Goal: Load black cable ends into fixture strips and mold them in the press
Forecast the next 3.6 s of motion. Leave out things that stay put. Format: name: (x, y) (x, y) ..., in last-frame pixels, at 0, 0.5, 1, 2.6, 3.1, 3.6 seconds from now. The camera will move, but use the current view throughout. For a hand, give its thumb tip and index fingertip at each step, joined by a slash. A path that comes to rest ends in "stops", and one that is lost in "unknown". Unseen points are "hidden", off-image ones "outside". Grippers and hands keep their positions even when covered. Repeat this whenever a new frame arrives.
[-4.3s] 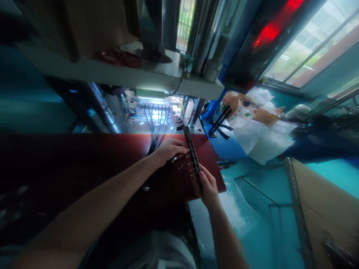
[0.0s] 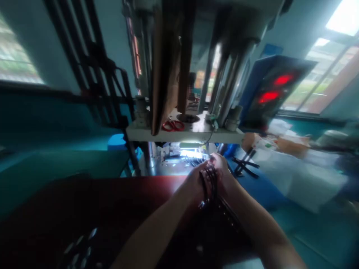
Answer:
black fixture strip: hidden (227, 174) (248, 190) (222, 187) stops
bundle of black cables: (206, 187) (230, 211) (222, 214) hidden hidden (58, 178)
bundle of black cables: hidden hidden hidden (164, 221) (157, 219) (151, 216)
pale plastic runner: hidden (228, 178) (242, 188) hidden hidden hidden
left hand: (207, 162)/(214, 165) (243, 207)/(249, 215) (261, 230)/(256, 242) unknown

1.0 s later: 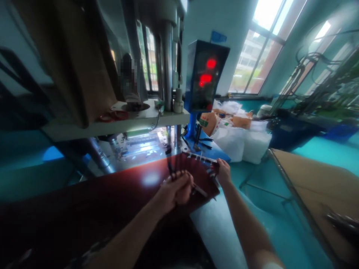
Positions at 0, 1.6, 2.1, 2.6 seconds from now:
black fixture strip: (201, 158) (180, 161) stops
bundle of black cables: (176, 179) hidden hidden outside
bundle of black cables: hidden (123, 205) (116, 206) (109, 207)
right hand: (217, 157)/(216, 159) (139, 202)/(131, 204) unknown

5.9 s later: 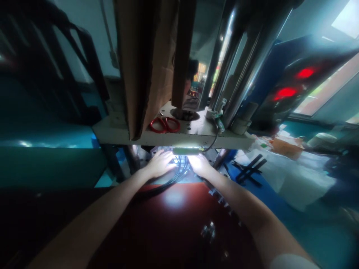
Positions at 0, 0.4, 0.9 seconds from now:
left hand: (175, 164)/(178, 156) (184, 164)/(185, 154) (186, 160)/(185, 153)

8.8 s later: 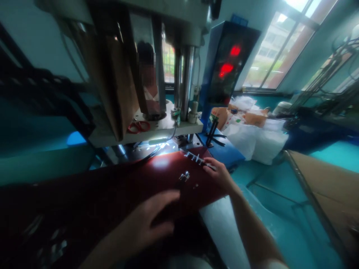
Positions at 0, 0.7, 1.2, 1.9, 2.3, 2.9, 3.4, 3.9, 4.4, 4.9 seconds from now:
black fixture strip: (200, 161) (197, 156) (202, 164) (202, 164) (202, 164) (196, 164) (175, 169) (174, 170) (174, 172) (169, 174)
bundle of black cables: (184, 178) (184, 178) (184, 178) (183, 183) (178, 194) (172, 188) (173, 187) (174, 185) (171, 185) (169, 184)
pale plastic runner: (195, 158) (195, 156) (238, 158) hidden hidden hidden hidden hidden hidden hidden
left hand: (172, 218)/(174, 192) (195, 164)/(188, 150) (188, 160)/(183, 151) (177, 198)/(177, 193) (189, 185)/(186, 193) (179, 186)/(178, 191) (180, 189)/(178, 193) (182, 187)/(179, 193) (179, 185)/(175, 192) (178, 186)/(175, 192)
right hand: (205, 166)/(203, 160) (200, 155)/(197, 157) (245, 165)/(246, 165) (202, 174)/(199, 168) (178, 177)/(171, 172) (209, 178)/(208, 175) (186, 178)/(182, 187) (182, 181)/(179, 186) (184, 180)/(179, 177) (180, 183)/(175, 177)

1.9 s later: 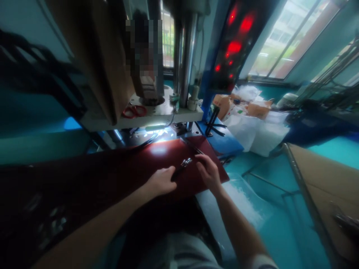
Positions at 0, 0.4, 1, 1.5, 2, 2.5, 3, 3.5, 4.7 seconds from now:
black fixture strip: (196, 149) (196, 149) (193, 152) (170, 156) (170, 156) (170, 158) (165, 160) stops
bundle of black cables: (179, 170) (174, 180) (168, 174) (169, 174) (170, 172) (167, 171) (166, 170) (163, 168) (160, 166)
left hand: (173, 184)/(174, 179) (186, 172)/(182, 179) (175, 173)/(174, 177) (176, 175)/(174, 179) (178, 173)/(175, 179) (176, 172)/(172, 178) (174, 172)/(171, 178) (169, 167)/(166, 173) (168, 165)/(166, 169)
right hand: (199, 162)/(196, 156) (174, 164)/(168, 159) (205, 167)/(205, 163) (182, 166)/(179, 173) (179, 168)/(176, 172) (180, 167)/(176, 164) (176, 169)/(172, 164) (179, 168)/(175, 161) (180, 169)/(176, 162)

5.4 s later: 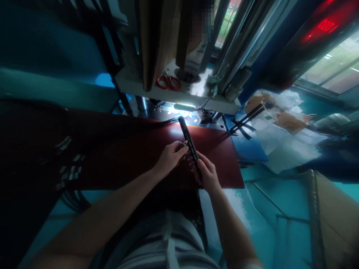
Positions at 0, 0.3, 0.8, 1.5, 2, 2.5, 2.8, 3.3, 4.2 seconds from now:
bundle of black cables: (181, 148) (179, 147) (180, 150) (176, 148) (169, 142) (172, 146) (172, 145) (171, 144) (174, 141)
left hand: (188, 146)/(185, 151) (184, 146)/(182, 147) (186, 146)/(181, 152) (184, 146)/(181, 151) (176, 139)/(175, 143) (181, 143)/(176, 147) (182, 143)/(177, 147) (174, 136)/(173, 142) (179, 134)/(179, 140)

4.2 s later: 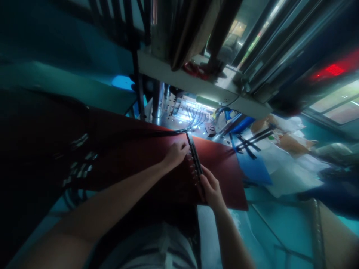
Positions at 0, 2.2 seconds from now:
bundle of black cables: (167, 133) (181, 130)
left hand: (189, 146)/(188, 152) (190, 134)/(184, 138)

